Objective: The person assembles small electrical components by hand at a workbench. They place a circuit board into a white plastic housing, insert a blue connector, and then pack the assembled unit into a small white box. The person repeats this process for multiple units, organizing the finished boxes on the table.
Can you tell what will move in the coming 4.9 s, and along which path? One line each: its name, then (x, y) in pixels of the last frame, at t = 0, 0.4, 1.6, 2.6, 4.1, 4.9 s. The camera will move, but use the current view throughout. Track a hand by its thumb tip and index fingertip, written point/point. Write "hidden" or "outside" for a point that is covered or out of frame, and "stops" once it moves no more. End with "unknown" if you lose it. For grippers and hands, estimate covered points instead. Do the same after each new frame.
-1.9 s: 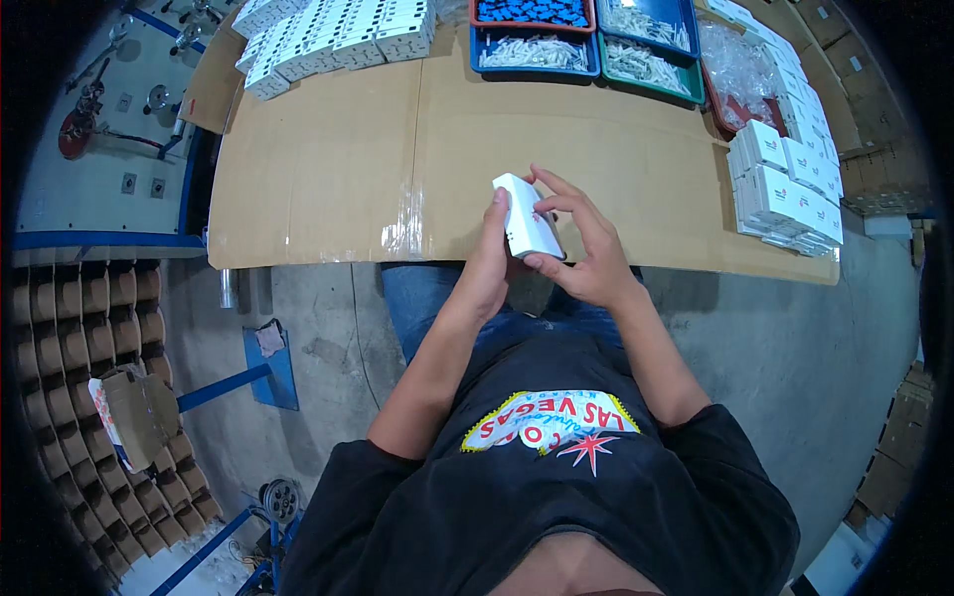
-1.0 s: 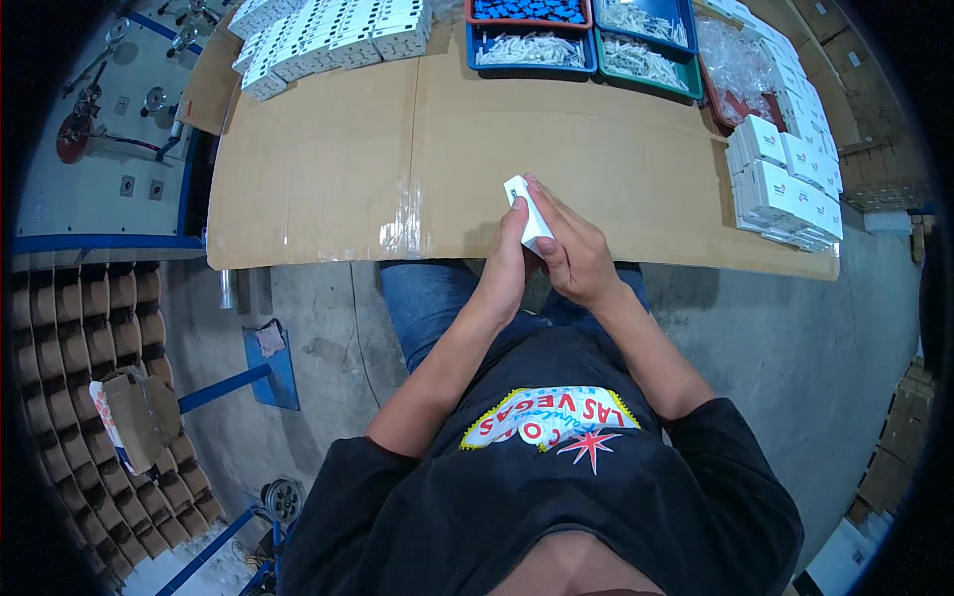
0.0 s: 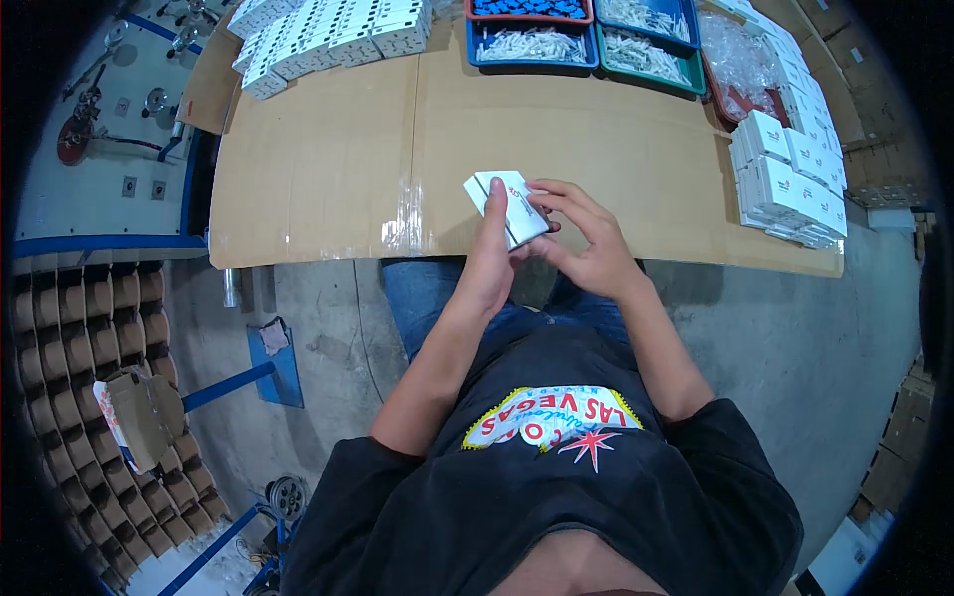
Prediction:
white plastic housing base: (502, 213) (527, 222) (501, 212) (497, 214) (535, 206) (539, 210)
white square housing cover: (514, 206) (542, 220) (513, 207) (507, 210) (546, 202) (551, 209)
left hand: (481, 180)/(532, 186) (505, 187)/(550, 194) (486, 194)/(526, 196) (481, 198)/(515, 193) (529, 200)/(556, 197) (526, 198)/(559, 201)
right hand: (536, 248)/(532, 199) (523, 272)/(533, 180) (523, 243)/(521, 196) (527, 228)/(515, 201) (549, 222)/(544, 174) (542, 243)/(548, 180)

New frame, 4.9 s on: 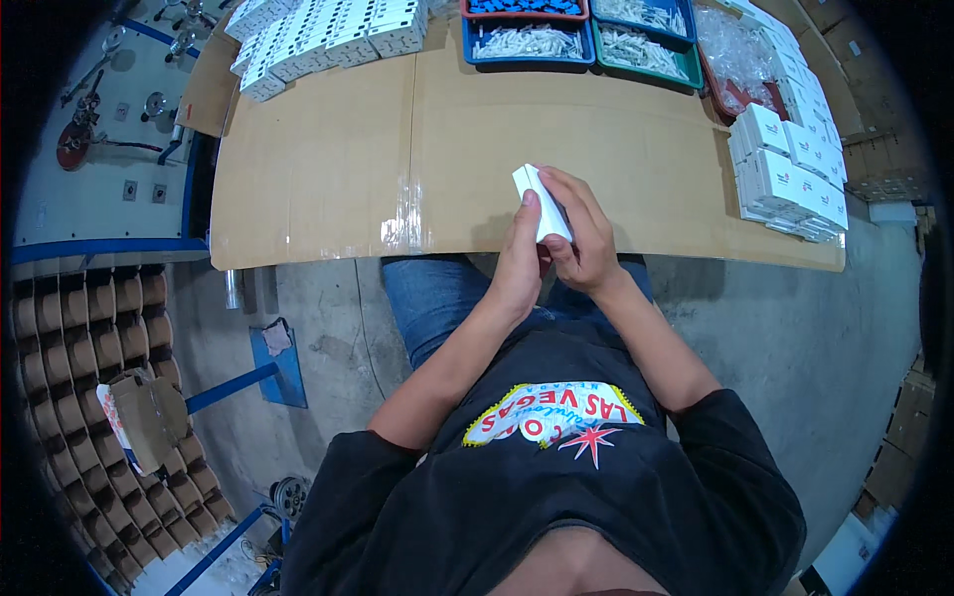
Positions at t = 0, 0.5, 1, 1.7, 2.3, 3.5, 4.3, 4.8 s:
white plastic housing base: (537, 206) (540, 209) (538, 203) (522, 218) (520, 210) (545, 203) (531, 188) (526, 192)
left hand: (524, 194)/(557, 196) (520, 192)/(554, 190) (554, 243)/(512, 161) (556, 266)/(497, 173) (528, 231)/(500, 172) (559, 248)/(524, 153) (528, 201)/(508, 153) (521, 202)/(510, 156)
right hand: (540, 238)/(546, 175) (572, 209)/(549, 170) (553, 205)/(541, 170) (539, 207)/(519, 196) (532, 199)/(518, 192) (551, 198)/(543, 166) (543, 219)/(540, 167) (544, 212)/(540, 172)

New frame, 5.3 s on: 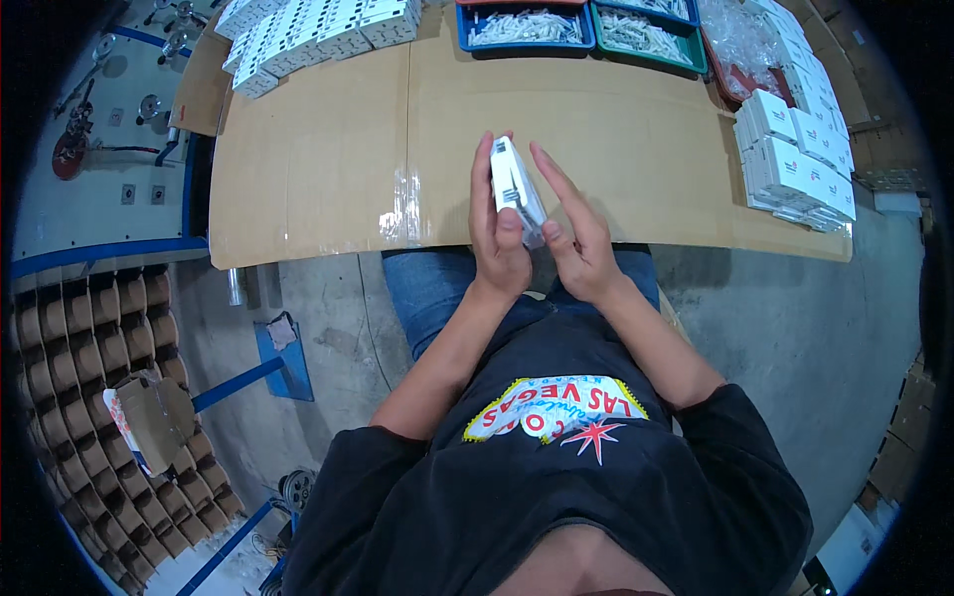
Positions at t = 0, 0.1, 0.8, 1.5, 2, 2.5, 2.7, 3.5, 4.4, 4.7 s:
white plastic housing base: (511, 191) (502, 192) (483, 218) (513, 198) (519, 204) (521, 198) (520, 196) (539, 186) (547, 193) (542, 185)
white square housing cover: (526, 189) (520, 191) (503, 217) (525, 190) (532, 196) (528, 182) (528, 181) (549, 182) (554, 173) (549, 167)
left hand: (509, 212)/(485, 137) (501, 223)/(478, 139) (479, 268)/(469, 170) (492, 175)/(529, 174) (497, 179)/(537, 181) (504, 179)/(539, 192) (509, 179)/(536, 189) (565, 223)/(514, 146) (494, 175)/(558, 222) (500, 173)/(542, 188)
right hand: (540, 225)/(538, 160) (537, 233)/(537, 163) (518, 271)/(512, 186) (527, 231)/(531, 182) (534, 225)/(532, 178) (551, 202)/(527, 176) (555, 201)/(526, 175) (573, 199)/(548, 163) (541, 213)/(543, 197) (543, 202)/(549, 178)

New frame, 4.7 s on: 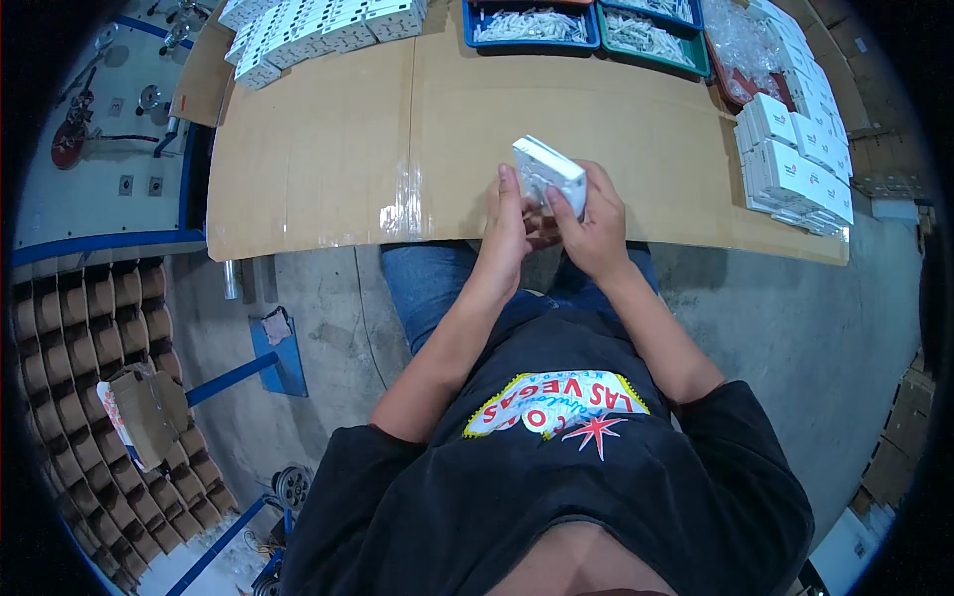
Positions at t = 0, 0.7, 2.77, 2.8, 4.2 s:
white plastic housing base: (547, 180) (519, 179) (519, 203) (518, 203) (539, 181)
white square housing cover: (555, 162) (528, 171) (535, 185) (535, 183) (549, 178)
left hand: (506, 167)/(546, 183) (526, 178)/(521, 161) (540, 233)/(503, 159) (538, 233)/(503, 159) (564, 234)/(519, 144)
right hand: (548, 197)/(554, 174) (545, 203)/(544, 170) (535, 190)/(510, 177) (534, 190)/(511, 176) (556, 212)/(550, 156)

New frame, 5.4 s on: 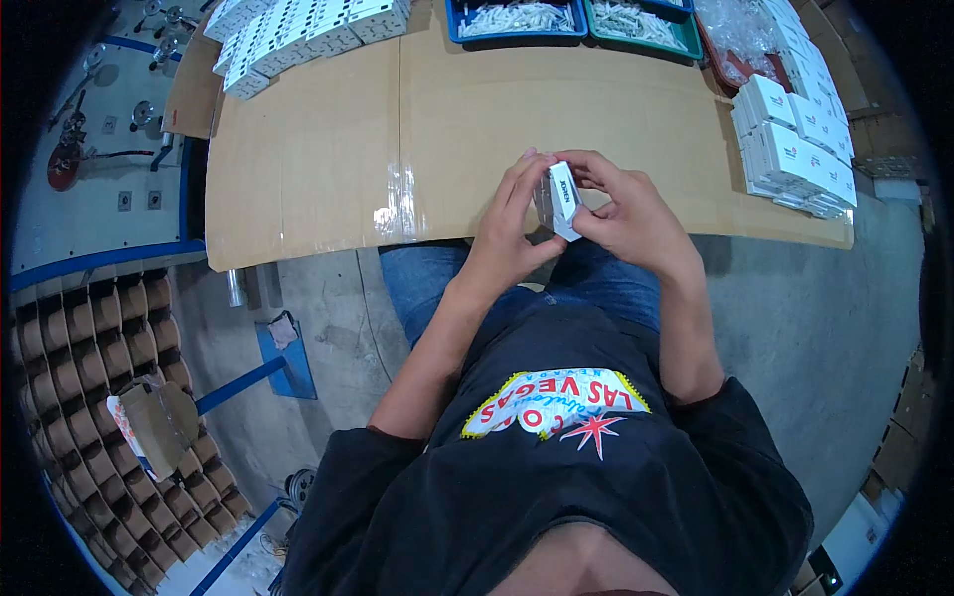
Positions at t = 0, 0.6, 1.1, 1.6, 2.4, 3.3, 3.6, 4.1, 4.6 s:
white plastic housing base: (556, 201) (562, 207) (537, 198) (534, 188) (524, 183) (546, 195) (555, 205) (574, 217) (576, 224)
white square housing cover: (571, 197) (578, 204) (552, 186) (541, 170) (533, 168) (560, 191) (579, 202) (599, 214) (603, 224)
left hand: (557, 234)/(551, 157) (563, 241)/(560, 166) (546, 194)/(534, 163) (513, 165)/(541, 168) (506, 166)/(530, 162) (565, 237)/(536, 151) (566, 243)/(548, 161) (575, 257)/(574, 172) (579, 265)/(576, 178)
right hand: (577, 212)/(560, 161) (579, 201)/(569, 170) (600, 186)/(587, 162) (575, 200)/(557, 174) (572, 196)/(549, 168) (556, 206)/(538, 167) (574, 214)/(549, 174) (594, 217)/(573, 165) (594, 218)/(579, 184)

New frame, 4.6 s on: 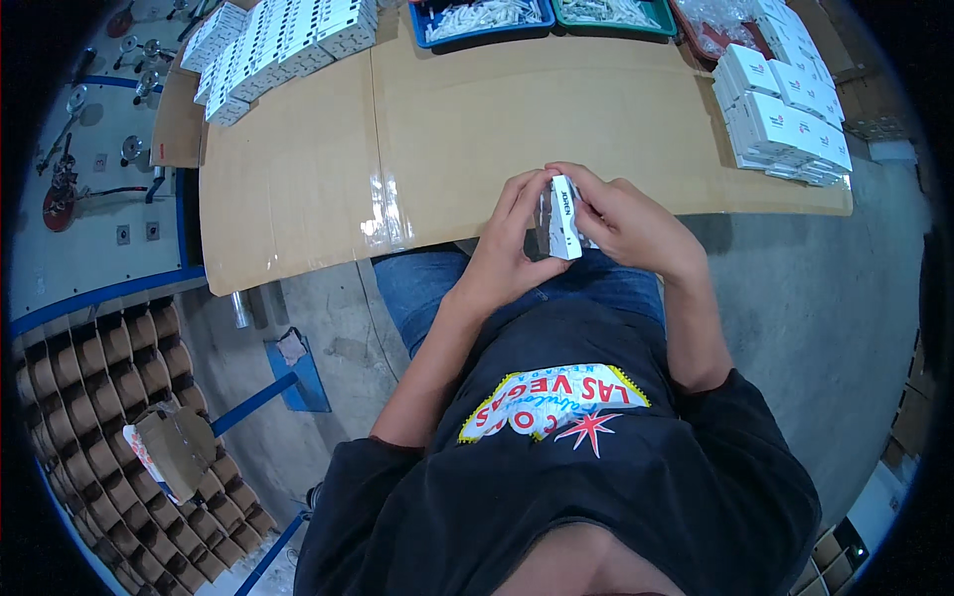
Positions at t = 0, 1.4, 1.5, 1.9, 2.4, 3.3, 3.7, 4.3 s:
white plastic housing base: (558, 218) (504, 131) stops
white square housing cover: (581, 216) (595, 121) stops
left hand: (566, 259)/(553, 171) (511, 160)/(471, 119) (511, 157)/(471, 117) (510, 156)/(472, 115) (538, 283)/(538, 284) (554, 353)/(556, 347) (562, 315)/(555, 310) (603, 243)/(614, 248)
right hand: (574, 210)/(556, 177) (600, 144)/(613, 123) (601, 141)/(614, 121) (603, 137)/(616, 116) (631, 118)/(637, 103) outside outside outside

